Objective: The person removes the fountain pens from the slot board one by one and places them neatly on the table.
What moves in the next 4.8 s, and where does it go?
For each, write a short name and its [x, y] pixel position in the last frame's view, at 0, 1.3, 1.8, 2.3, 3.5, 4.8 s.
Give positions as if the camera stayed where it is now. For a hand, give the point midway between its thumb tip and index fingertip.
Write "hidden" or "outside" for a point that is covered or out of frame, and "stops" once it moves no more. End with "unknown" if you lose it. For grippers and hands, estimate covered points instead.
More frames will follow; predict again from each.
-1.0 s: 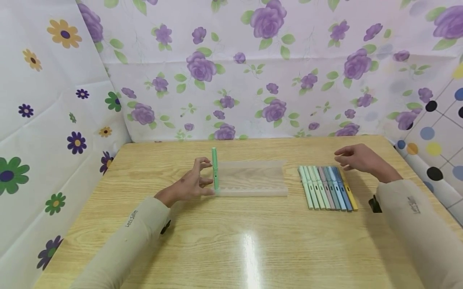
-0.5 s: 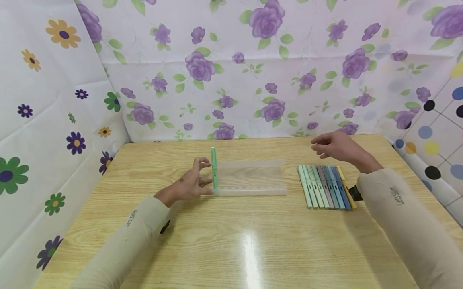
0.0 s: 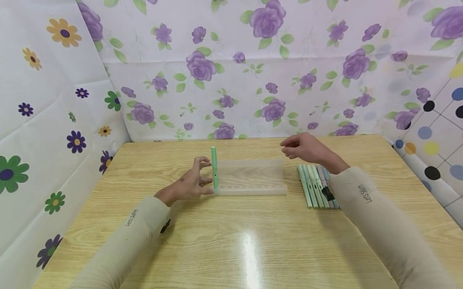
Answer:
green fountain pen: [215, 169] [215, 169] [215, 169] [215, 168] [249, 167] [318, 166]
right hand: [278, 147] [225, 150] [218, 150] [214, 150] [245, 143] [307, 143]

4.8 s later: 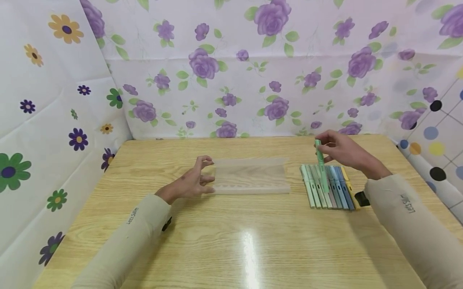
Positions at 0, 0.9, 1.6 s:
green fountain pen: [322, 166] [360, 178] [355, 186]
right hand: [310, 142] [345, 155] [340, 165]

